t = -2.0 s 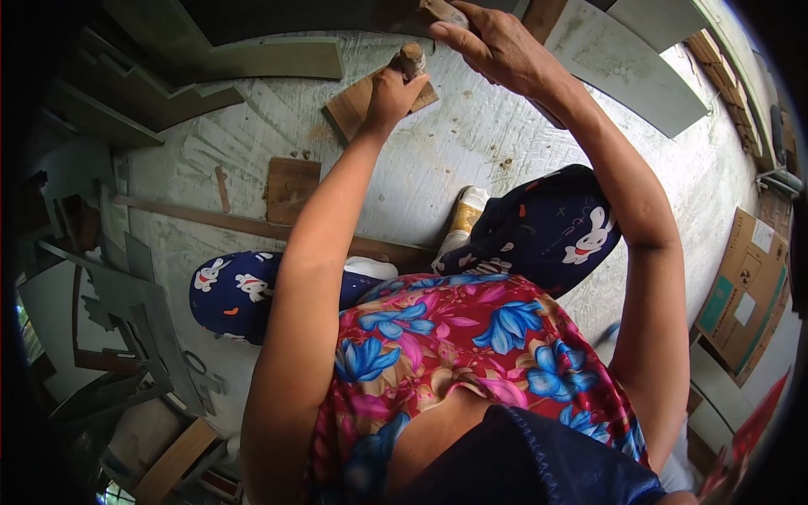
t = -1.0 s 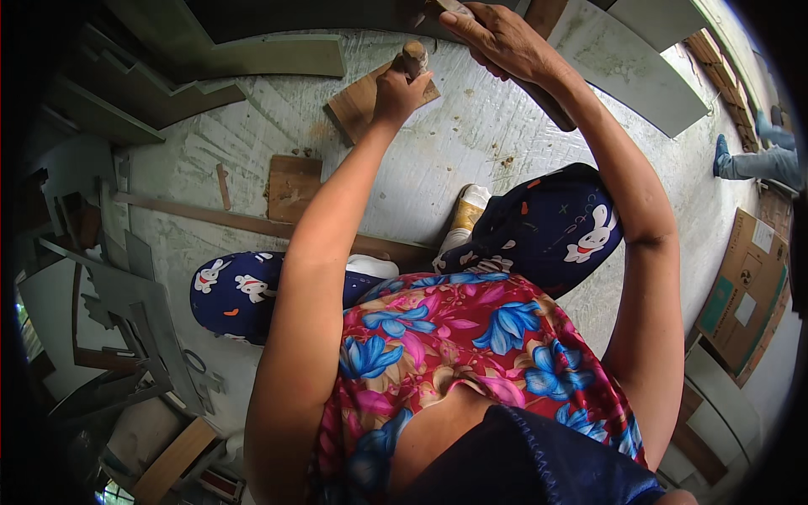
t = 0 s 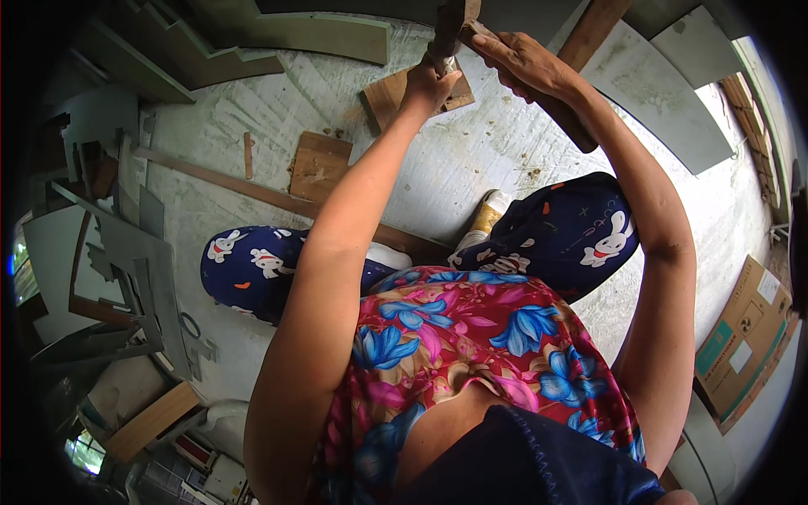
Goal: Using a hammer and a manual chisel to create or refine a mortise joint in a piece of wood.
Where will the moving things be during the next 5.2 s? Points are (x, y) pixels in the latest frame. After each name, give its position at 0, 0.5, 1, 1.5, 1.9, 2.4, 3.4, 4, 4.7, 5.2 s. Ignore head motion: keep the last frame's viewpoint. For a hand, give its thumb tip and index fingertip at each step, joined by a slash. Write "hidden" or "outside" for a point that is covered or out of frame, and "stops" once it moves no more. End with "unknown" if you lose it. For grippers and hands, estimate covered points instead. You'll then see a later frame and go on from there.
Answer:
wooden-handled hammer: (502, 61) (462, 62) (419, 64) (418, 56) (418, 47) (414, 44) (393, 21) (396, 39) (404, 45) (405, 47)
chisel with taped wooden handle: (442, 66) (406, 78) (390, 91) (385, 84) (378, 92) (389, 91) (384, 74) stops
left hand: (458, 77)/(444, 65) (424, 85)/(408, 75) (405, 92)/(389, 87) (404, 86)/(386, 81) (397, 98)/(385, 91) (407, 94)/(391, 86) (401, 81)/(389, 82) stops
right hand: (475, 38)/(497, 67) (427, 47)/(451, 72) (393, 57)/(419, 75) (393, 55)/(415, 63) (395, 47)/(413, 55) (393, 56)/(409, 51) (375, 26)/(397, 25) (381, 46)/(395, 36) (387, 50)/(414, 57) (384, 49)/(405, 55)

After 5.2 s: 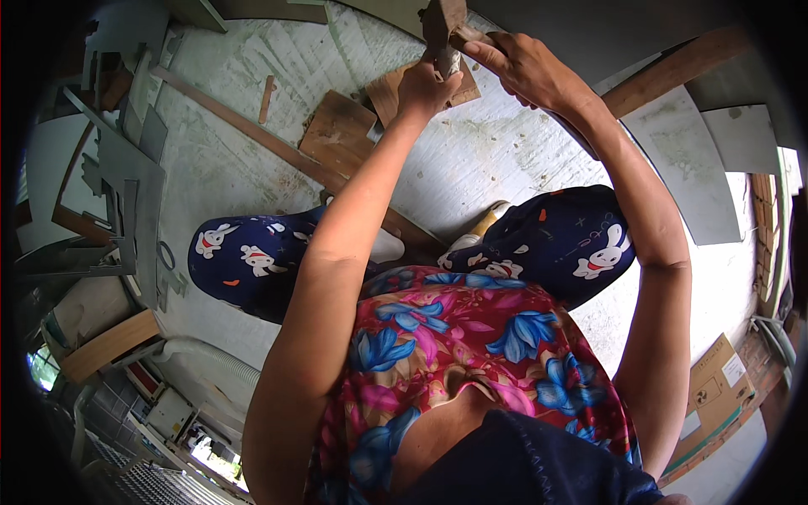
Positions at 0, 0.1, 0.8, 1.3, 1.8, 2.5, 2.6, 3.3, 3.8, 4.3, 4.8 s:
wooden-handled hammer: (486, 45) (492, 29) (516, 31) (515, 28) (499, 51) (502, 34) (503, 32) (510, 28) (507, 42) (502, 43) (521, 25)
chisel with taped wooden handle: (446, 62) (445, 56) (454, 60) (450, 65) (452, 70) (453, 60) (455, 57) (457, 59) (464, 61) stops
left hand: (460, 76)/(442, 62) (459, 70)/(444, 57) (467, 74)/(455, 62) (466, 78)/(454, 63) (469, 79)/(456, 64) (470, 71)/(457, 58) (470, 70)/(457, 57) (474, 71)/(463, 59) (477, 69)/(463, 55) (478, 67)/(463, 54) (482, 66)/(472, 52)
right hand: (462, 41)/(481, 52) (475, 34)/(491, 44) (502, 24)/(515, 32) (499, 25)/(506, 28) (486, 50)/(492, 47) (486, 43)/(500, 41) (488, 38)/(503, 38) (500, 27)/(523, 43) (494, 49)/(506, 44) (488, 49)/(501, 46) (513, 24)/(541, 44)

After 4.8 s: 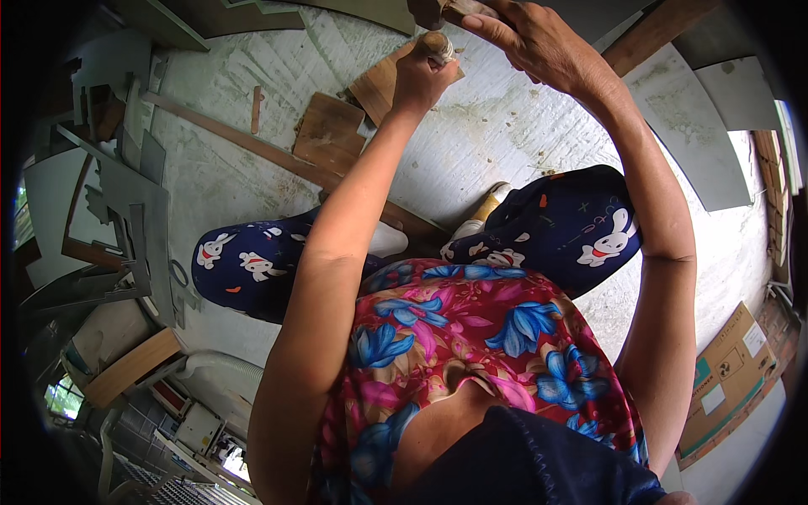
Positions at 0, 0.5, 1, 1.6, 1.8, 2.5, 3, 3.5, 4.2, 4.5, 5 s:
wooden-handled hammer: (477, 15) (480, 12) (478, 23) (465, 6) (470, 17) (471, 9) (463, 7) (450, 18) (448, 15) (441, 20) (436, 25)
chisel with taped wooden handle: (437, 50) (441, 54) (448, 52) (444, 45) (441, 47) (426, 61) (427, 56) (425, 53) (416, 66) (422, 68) (412, 63)
left hand: (456, 60)/(445, 48) (458, 61)/(447, 51) (461, 61)/(449, 50) (462, 59)/(450, 45) (459, 59)/(447, 44) (445, 72)/(433, 58) (444, 70)/(433, 55) (449, 66)/(433, 52) (434, 73)/(419, 64) (443, 76)/(428, 65) (434, 73)/(422, 60)
right hand: (464, 16)/(504, 31) (465, 15)/(500, 27) (466, 33)/(485, 30) outside/(478, 6) (455, 22)/(474, 25) (456, 9)/(495, 24) (450, 9)/(484, 25) (439, 35)/(468, 37) (434, 23)/(478, 32) (425, 28)/(469, 35) (426, 41)/(455, 32)

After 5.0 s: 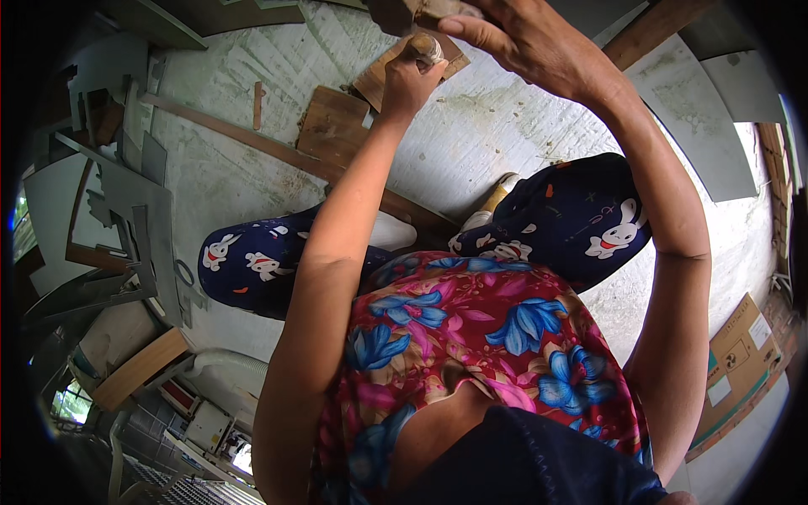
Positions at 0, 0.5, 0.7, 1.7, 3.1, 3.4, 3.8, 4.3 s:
wooden-handled hammer: (457, 13) (472, 40) (483, 19) (441, 1) outside outside outside outside
chisel with taped wooden handle: (425, 53) (434, 65) (438, 70) (348, 17) (221, 55) (235, 62) (244, 64) (246, 41)
left hand: (448, 63)/(435, 50) (449, 66)/(436, 58) (448, 71)/(437, 63) (359, 37)/(343, 25) (235, 56)/(234, 58) (252, 64)/(250, 68) (261, 67)/(256, 70) (259, 50)/(255, 57)
right hand: (449, 28)/(476, 21) (448, 38)/(485, 54) (455, 11)/(495, 34) (414, 19)/(454, 15) outside outside outside (448, 80)/(400, 48)

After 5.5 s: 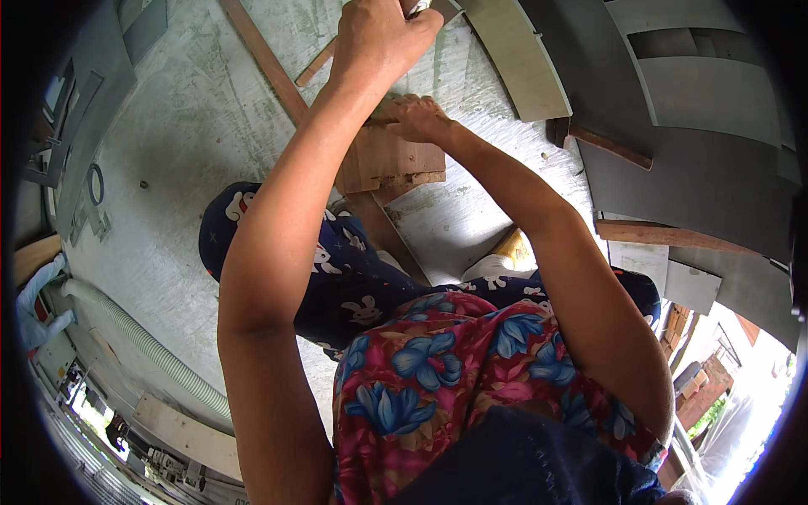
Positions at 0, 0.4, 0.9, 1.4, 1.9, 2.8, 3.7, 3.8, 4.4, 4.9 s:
wooden-handled hammer: (593, 139) (593, 139) (593, 139) (593, 139) (593, 139) (593, 139) (583, 136) (573, 137) (618, 163) (658, 139)
chisel with taped wooden handle: (410, 6) (398, 8) (389, 7) (381, 6) (402, 16) (407, 66) (428, 110) (413, 113) (396, 114) (410, 109)
light brown notched wood board: (391, 154) (389, 155) (392, 153) (392, 153) (396, 130) (407, 132) stops
dark brown worn wood board: (389, 189) (389, 189) (387, 125) (425, 160) stops
left hand: (422, 13)/(403, 5) (409, 11)/(389, 5) (385, 5)/outside (390, 15)/(375, 8) (416, 26)/(399, 19) (435, 85)/(411, 74) (449, 111)/(433, 105) (441, 111)/(420, 106) (416, 105)/(400, 99) (433, 107)/(420, 103)
right hand: (386, 133)/(384, 110) (384, 122)/(389, 107) (389, 116)/(399, 108) (417, 88)/(427, 73) (409, 119)/(390, 98) (562, 109)/(552, 70) (594, 139)/(593, 131) (590, 144)/(590, 138) (608, 172)/(609, 176) (651, 123)/(652, 77)

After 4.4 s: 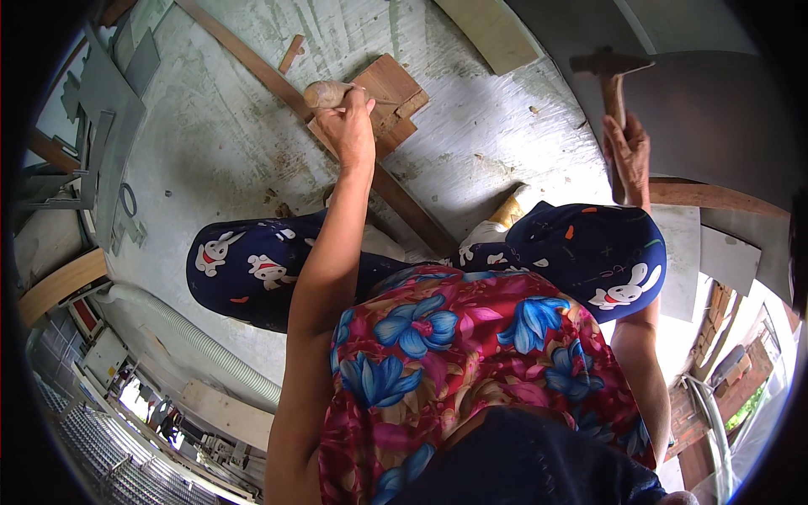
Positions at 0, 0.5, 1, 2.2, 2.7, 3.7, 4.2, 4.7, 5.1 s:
wooden-handled hammer: (615, 107) (602, 41) (570, 57) (385, 50) (377, 73) (390, 65) (403, 66) (453, 11) (436, 31)
chisel with taped wooden handle: (341, 96) (355, 88) (350, 89) (377, 85) hidden hidden hidden (369, 56) (383, 65)
left hand: (357, 83)/(344, 80) (376, 80)/(366, 80) (380, 77)/(366, 82) (406, 90)/(384, 76) (403, 94)/(393, 85) (394, 87)/(378, 79) (391, 59)/(372, 43) (399, 66)/(375, 56) (411, 77)/(385, 60)
right hand: (602, 118)/(607, 123) (571, 18)/outside (521, 57)/outside (372, 90)/(397, 51) (380, 102)/(400, 65) (393, 94)/(413, 68) (398, 109)/(426, 66) (446, 38)/(480, 34) (430, 58)/(464, 46)

